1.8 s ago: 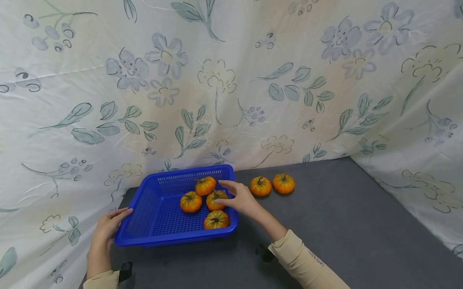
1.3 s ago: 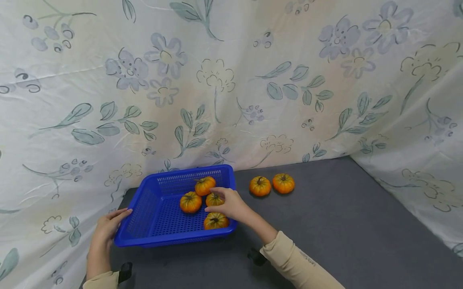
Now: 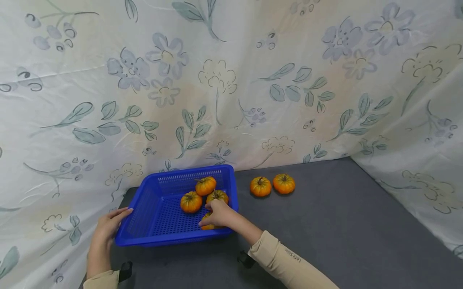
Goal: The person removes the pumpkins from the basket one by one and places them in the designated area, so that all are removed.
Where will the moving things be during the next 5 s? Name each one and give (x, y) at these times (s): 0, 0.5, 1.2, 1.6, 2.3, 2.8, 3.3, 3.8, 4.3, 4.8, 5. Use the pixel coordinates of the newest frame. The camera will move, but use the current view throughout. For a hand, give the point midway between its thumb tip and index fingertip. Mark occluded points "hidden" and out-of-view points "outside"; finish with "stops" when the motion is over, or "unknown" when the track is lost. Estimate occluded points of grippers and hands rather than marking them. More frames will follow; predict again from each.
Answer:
small orange pumpkin: (211, 222) (206, 222) (202, 222) (203, 221) (202, 221) (200, 219) (198, 216) (198, 211) (202, 205) (208, 195) (211, 191)
right hand: (203, 217) (204, 219) (205, 220) (205, 220) (204, 221) (202, 218) (200, 214) (200, 209) (204, 203) (211, 194) (214, 190)

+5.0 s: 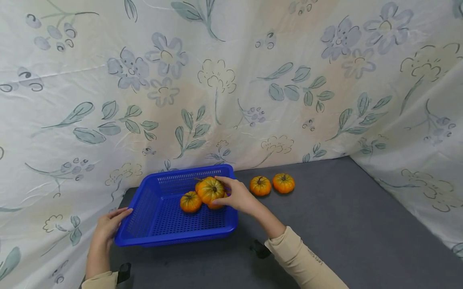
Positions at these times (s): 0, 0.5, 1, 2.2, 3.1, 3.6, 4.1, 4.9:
small orange pumpkin: (211, 190) (223, 182) (237, 175) (271, 169) (298, 172) (305, 180) (306, 181) (307, 183)
right hand: (213, 190) (227, 181) (242, 174) (276, 168) (303, 170) (312, 179) unknown

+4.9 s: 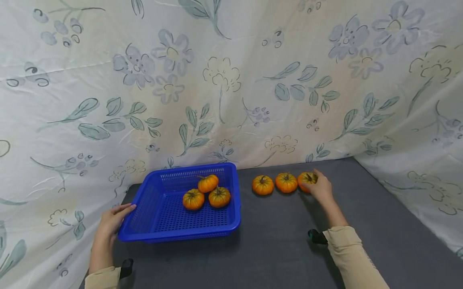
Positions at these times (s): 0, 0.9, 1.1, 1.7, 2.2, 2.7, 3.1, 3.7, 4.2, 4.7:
right hand: (311, 177) (281, 164) (273, 164) (244, 165) (225, 172) (215, 177) (212, 178) stops

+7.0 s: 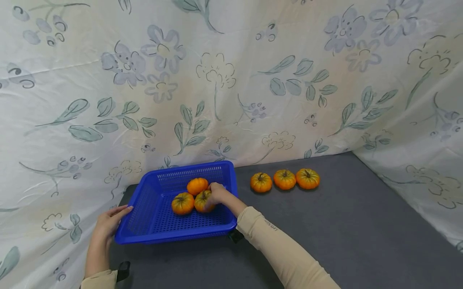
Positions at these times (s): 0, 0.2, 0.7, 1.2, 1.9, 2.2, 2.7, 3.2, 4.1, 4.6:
small orange pumpkin: (205, 201) (205, 200) (203, 193) (209, 189) (230, 180) (241, 178) (253, 188) (254, 195) (261, 197) (261, 197)
right hand: (206, 201) (205, 200) (204, 190) (212, 186) (235, 177) (246, 176) (258, 185) (259, 192) (264, 192) (260, 182)

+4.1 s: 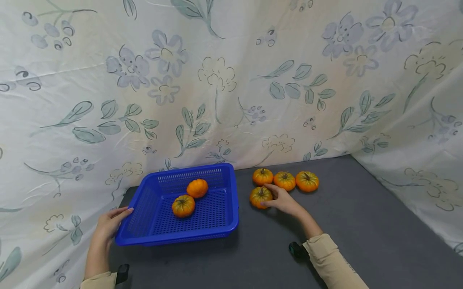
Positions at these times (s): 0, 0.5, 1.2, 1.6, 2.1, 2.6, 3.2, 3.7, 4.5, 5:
small orange pumpkin: (183, 206) (183, 206) (183, 206) (183, 206) (183, 206) (183, 206) (183, 206) (184, 206) (183, 219) (183, 224)
right hand: (264, 193) (260, 184) (238, 178) (222, 180) (205, 185) (195, 193) (189, 202) (183, 206) (183, 213) (184, 221)

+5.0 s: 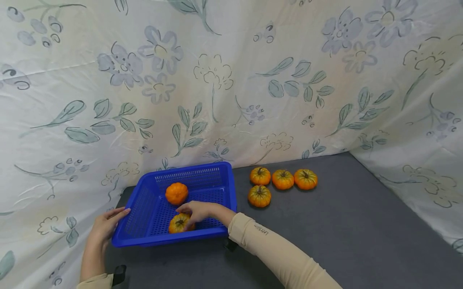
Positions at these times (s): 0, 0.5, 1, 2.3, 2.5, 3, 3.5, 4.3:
small orange pumpkin: (181, 224) (180, 222) (178, 212) (202, 192) (209, 188) (230, 178) (253, 177) (276, 184)
right hand: (181, 222) (182, 221) (180, 210) (206, 190) (214, 185) (236, 177) (259, 175) (283, 183)

